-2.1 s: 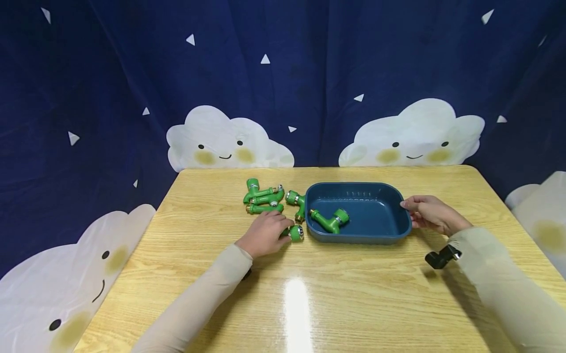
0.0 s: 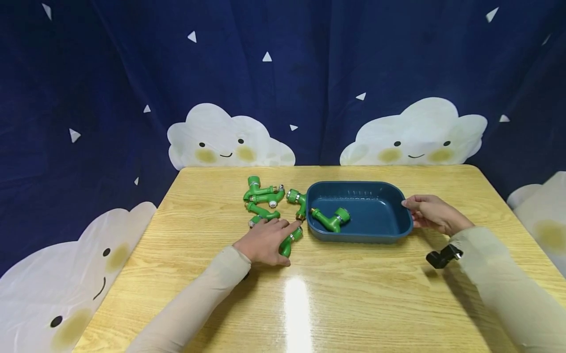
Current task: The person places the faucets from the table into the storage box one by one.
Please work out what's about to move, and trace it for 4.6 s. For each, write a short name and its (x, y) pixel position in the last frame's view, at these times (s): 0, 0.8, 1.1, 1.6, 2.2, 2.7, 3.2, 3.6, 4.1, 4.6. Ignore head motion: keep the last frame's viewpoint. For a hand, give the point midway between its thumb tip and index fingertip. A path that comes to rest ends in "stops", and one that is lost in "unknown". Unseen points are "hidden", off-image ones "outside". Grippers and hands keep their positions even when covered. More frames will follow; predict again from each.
green faucet with short spout: (289, 239) (290, 239) (290, 239) (288, 235) (281, 222) (284, 206) (297, 194) (318, 189) (331, 191) (345, 196)
left hand: (299, 242) (301, 242) (300, 242) (299, 239) (292, 223) (295, 209) (309, 196) (328, 189) (340, 192) (353, 199)

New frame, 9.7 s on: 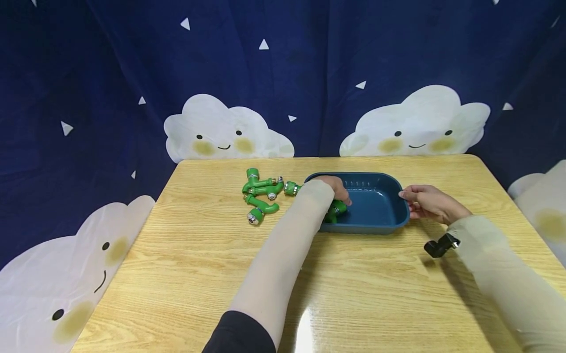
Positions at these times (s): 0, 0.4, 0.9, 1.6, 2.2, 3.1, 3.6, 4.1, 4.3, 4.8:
left hand: (348, 197) (349, 195) (349, 191) (341, 179) (332, 173) (298, 178) (276, 186) (266, 195) (266, 199) (266, 211)

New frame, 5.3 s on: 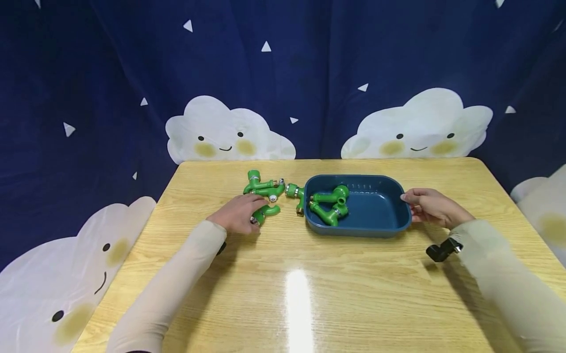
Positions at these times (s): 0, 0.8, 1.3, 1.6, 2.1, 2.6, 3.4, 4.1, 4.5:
green faucet with long curved spout: (263, 212) (262, 211) (262, 209) (263, 209) (263, 209) (263, 210) (263, 209) (269, 202) (284, 197)
left hand: (266, 214) (267, 214) (267, 215) (268, 215) (269, 214) (268, 214) (268, 212) (276, 202) (291, 196)

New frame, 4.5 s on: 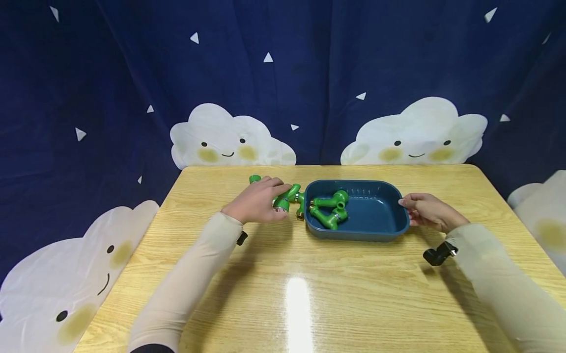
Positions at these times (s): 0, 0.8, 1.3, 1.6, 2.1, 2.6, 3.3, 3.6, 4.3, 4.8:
green faucet with long curved spout: (285, 198) (319, 189) (327, 191) (335, 192) (350, 195) (360, 199) (372, 201) (371, 202) (372, 207) (373, 210)
left hand: (291, 200) (326, 193) (335, 193) (343, 195) (357, 201) (366, 204) (376, 206) (375, 208) (374, 214) (375, 216)

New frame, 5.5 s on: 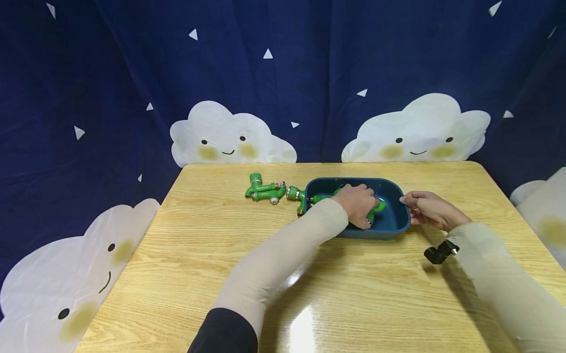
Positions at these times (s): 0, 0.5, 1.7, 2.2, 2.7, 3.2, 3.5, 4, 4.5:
green faucet with long curved spout: (375, 209) (374, 211) (370, 216) (369, 218) stops
left hand: (375, 216) (376, 217) (373, 217) (372, 217) (370, 215) (369, 213) (371, 208) (358, 193) (337, 188)

